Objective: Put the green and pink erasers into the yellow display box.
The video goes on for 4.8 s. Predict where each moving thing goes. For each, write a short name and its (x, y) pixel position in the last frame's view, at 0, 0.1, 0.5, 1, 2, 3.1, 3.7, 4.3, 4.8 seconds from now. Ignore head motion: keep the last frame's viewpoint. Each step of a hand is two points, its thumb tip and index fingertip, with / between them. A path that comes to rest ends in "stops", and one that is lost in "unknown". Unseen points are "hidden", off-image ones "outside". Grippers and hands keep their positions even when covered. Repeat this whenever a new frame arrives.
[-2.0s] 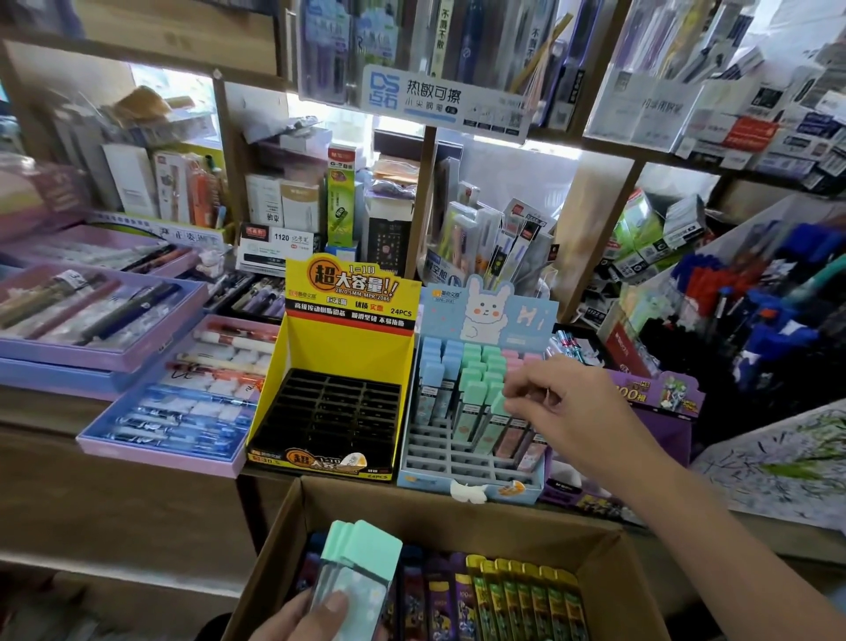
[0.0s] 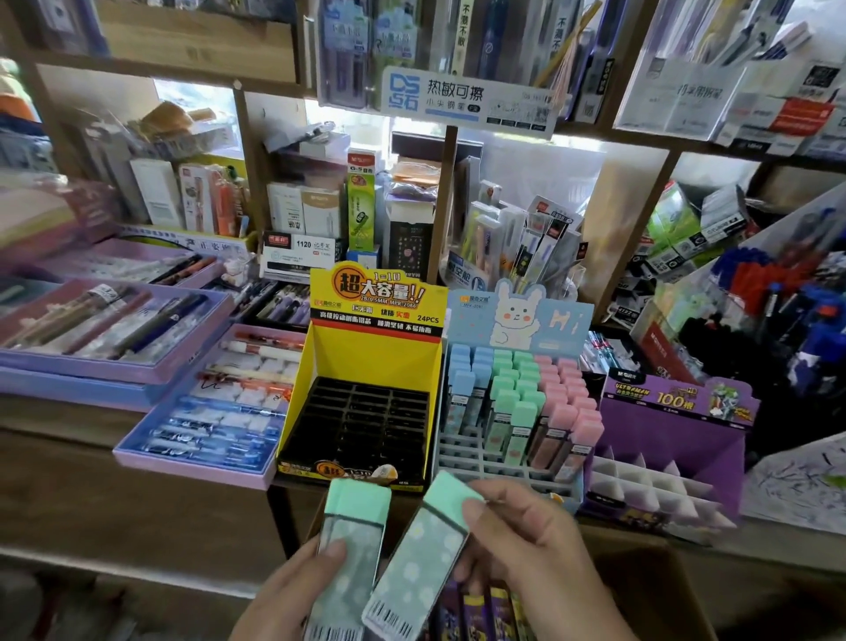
green floral eraser case: (423, 555) (432, 540) (436, 476) (358, 349) (333, 358) (335, 336) stops
green floral eraser case: hidden (344, 563) (343, 556) (319, 533) (321, 532) (334, 524) (350, 359) (338, 361) (336, 366)
green floral eraser case: hidden (321, 530) (309, 532) (266, 517) (263, 514) (273, 516) (279, 540) (294, 536) (293, 538)
right hand: (455, 510)/(447, 495) (469, 489)/(456, 478) (480, 436)/(463, 434) (375, 337)/(371, 328) (352, 334)/(335, 329) (331, 461)/(334, 456) (363, 343)/(363, 338) (346, 346)/(337, 340) (341, 344)/(330, 335)

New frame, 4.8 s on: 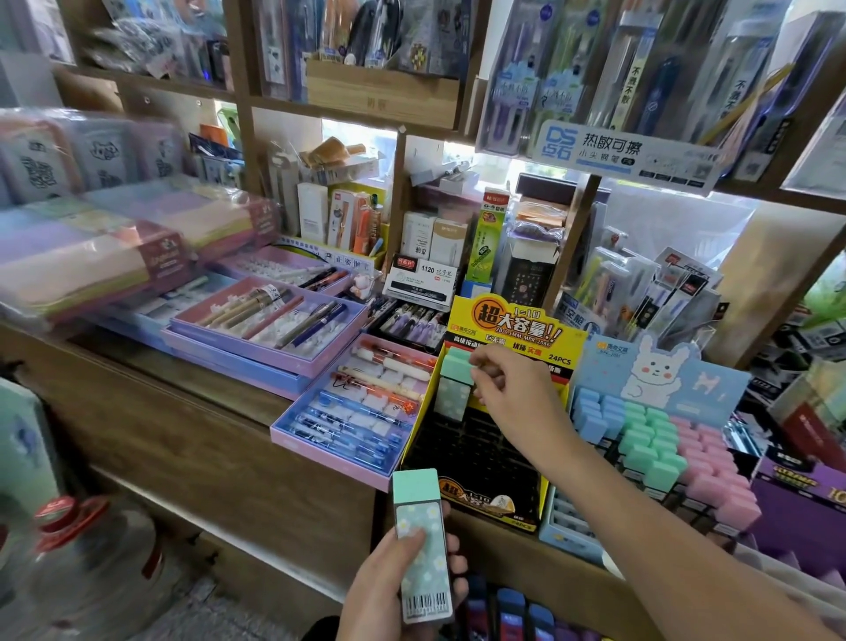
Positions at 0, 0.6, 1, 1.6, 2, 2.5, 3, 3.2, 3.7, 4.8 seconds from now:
green floral eraser case: (455, 389) (484, 388) stops
green floral eraser case: (422, 545) (431, 548) (451, 558) (451, 415) (458, 386) (450, 387) (450, 387) (450, 390) (455, 396) (452, 397)
left hand: (430, 528)/(456, 517) (440, 537)/(455, 520) (466, 557)/(473, 532) (460, 406)/(471, 396) (452, 384)/(466, 371) (445, 382)/(452, 373) (443, 381)/(449, 368) (441, 384)/(446, 372) (451, 387)/(447, 365) outside
right hand: (474, 369)/(463, 359) (533, 495)/(523, 490) outside outside outside outside outside outside outside outside

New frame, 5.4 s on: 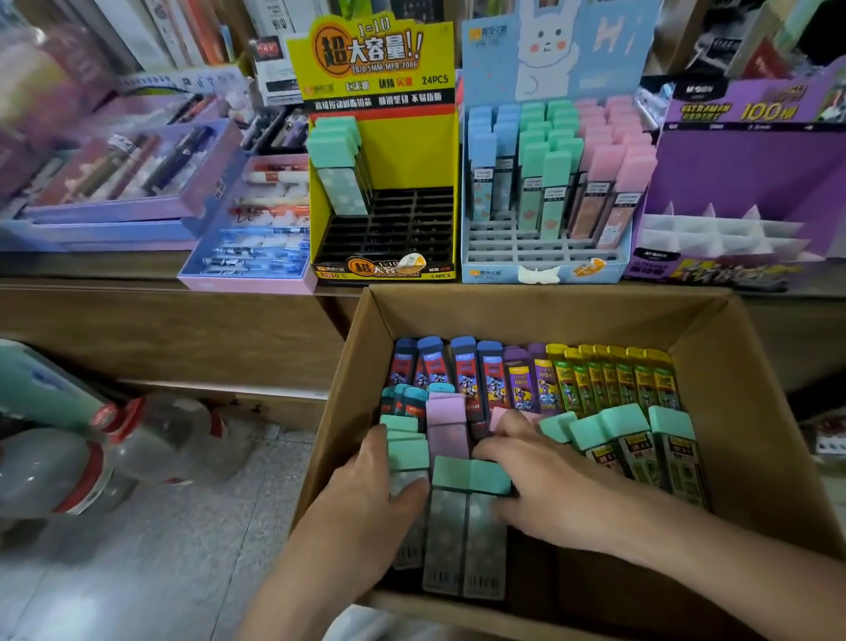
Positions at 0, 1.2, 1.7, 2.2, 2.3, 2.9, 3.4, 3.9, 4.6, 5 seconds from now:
green floral eraser case: (486, 529) (464, 512) (452, 449) (423, 416) (418, 405) (309, 271) (219, 131) (192, 123) (177, 144) (89, 99)
green floral eraser case: (447, 525) (436, 511) (450, 486) (451, 463) (417, 430) (305, 357) (279, 345) stops
green floral eraser case: (408, 500) (422, 479) (431, 424) (415, 394) (410, 372) (281, 336) (250, 325) stops
green floral eraser case: (404, 437) hidden hidden hidden (398, 381) (272, 348) (248, 343) stops
left hand: (423, 461)/(410, 427) (431, 481)/(418, 463) (445, 423)/(460, 421) (434, 414)/(442, 431) (437, 391)/(449, 392) (316, 345)/(337, 330) (285, 335)/(305, 322) (283, 337)/(310, 326) stops
right hand: (488, 499)/(469, 461) (466, 481)/(463, 456) (466, 428)/(456, 422) (458, 395)/(451, 380) (457, 384)/(456, 364) (452, 258)/(439, 264) (391, 138)/(392, 128) (347, 129)/(341, 117) (338, 157)/(344, 152) (347, 192)/(349, 196)

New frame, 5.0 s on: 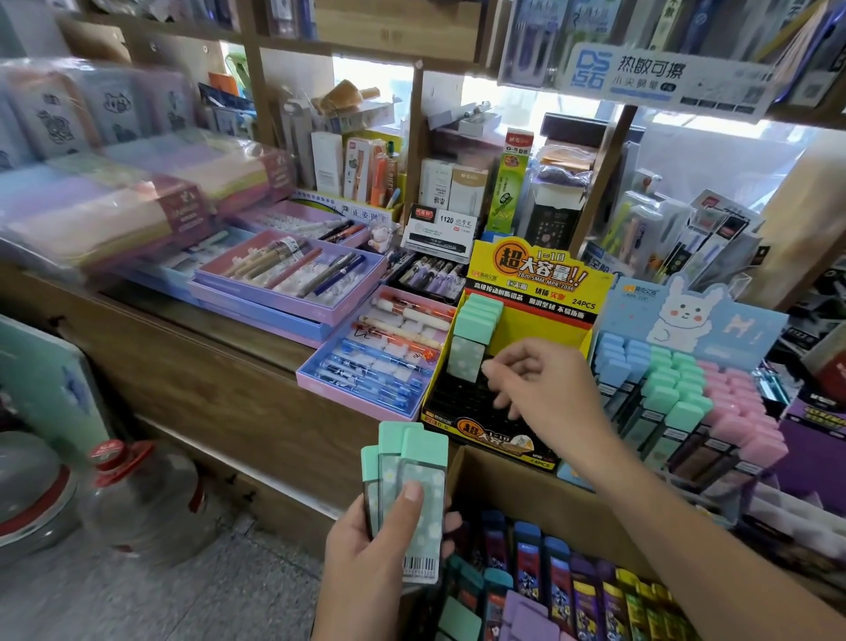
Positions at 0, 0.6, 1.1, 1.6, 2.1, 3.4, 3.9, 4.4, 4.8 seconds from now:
green floral eraser case: (420, 506) (431, 510) (493, 379) (472, 350) (467, 356) (470, 338) stops
green floral eraser case: (390, 473) (399, 480) (405, 500) (406, 502) (405, 503) (438, 496) (484, 359) (467, 362) (462, 366)
green floral eraser case: (371, 486) (376, 490) (375, 496) (374, 494) (373, 496) (399, 520) stops
left hand: (421, 493)/(430, 482) (425, 497)/(431, 477) (403, 485)/(425, 483) (403, 490)/(421, 487) (403, 490)/(421, 487) (417, 493)/(436, 482) (403, 492)/(431, 494) stops
right hand: (491, 366)/(492, 371) (446, 461)/(443, 459) (525, 358)/(527, 355) (494, 342)/(497, 333) (488, 346)/(490, 347) (456, 452)/(457, 459) (506, 355)/(512, 351) (487, 358)/(485, 349) (478, 360)/(483, 362)

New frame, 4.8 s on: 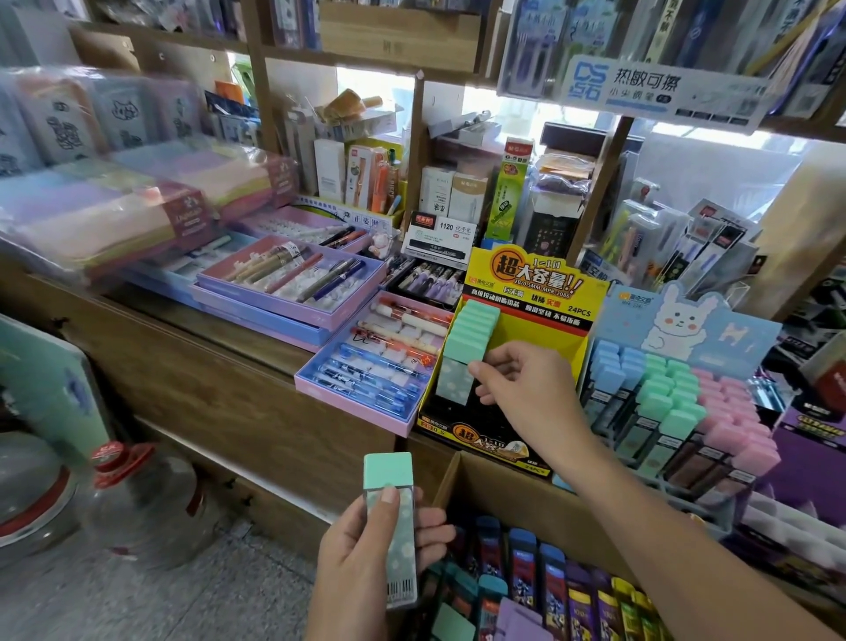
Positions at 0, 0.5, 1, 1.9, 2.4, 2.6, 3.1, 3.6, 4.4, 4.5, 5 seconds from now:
green floral eraser case: (457, 371) (475, 359) stops
green floral eraser case: (391, 529) (397, 523) (418, 440) (457, 367) (454, 369) (454, 368) (454, 379) stops
left hand: (395, 497)/(420, 497) (400, 492)/(420, 487) (430, 412)/(441, 422) (453, 363)/(452, 349) (443, 363)/(449, 352) (441, 360)/(448, 350) (443, 378)/(446, 370) (464, 420)/(467, 406) outside outside outside
right hand: (474, 366)/(478, 368) (518, 415)/(515, 423) (619, 624)/(620, 617) (639, 640)/(640, 622) (639, 640)/(635, 620) outside/(636, 623) outside/(636, 622) outside/(641, 622) outside outside outside

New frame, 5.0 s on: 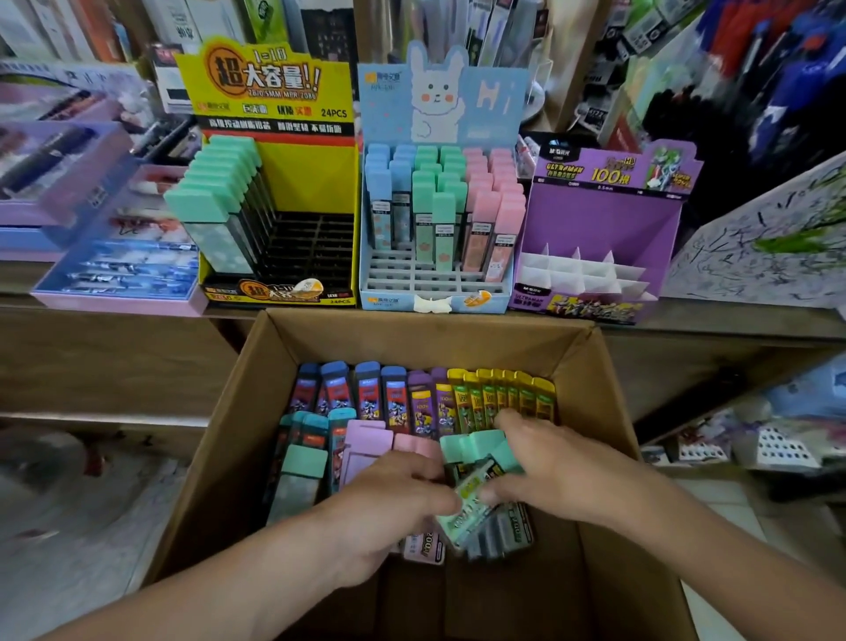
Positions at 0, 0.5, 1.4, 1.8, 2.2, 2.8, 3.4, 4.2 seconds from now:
green eraser case with printed label: (476, 498) (465, 491) (443, 445) (362, 411) (238, 354) (128, 330) (121, 212) (173, 135)
bunch of green labeled eraser cases: (486, 489) (474, 484) (445, 440) (387, 403) (233, 326) (54, 334) (5, 333) (12, 325)
left hand: (457, 515)/(454, 483) (467, 483)/(464, 465) (449, 422)/(471, 435) (396, 405)/(435, 412) (302, 362)/(351, 387) (227, 366)/(273, 349) (176, 349)/(221, 321) (181, 368)/(228, 338)
right hand: (477, 495)/(491, 438) (470, 508)/(473, 438) (454, 464)/(446, 420) (396, 433)/(401, 391) (367, 363)/(374, 341) (339, 307)/(326, 304) (331, 196)/(331, 193) (292, 142)/(283, 133)

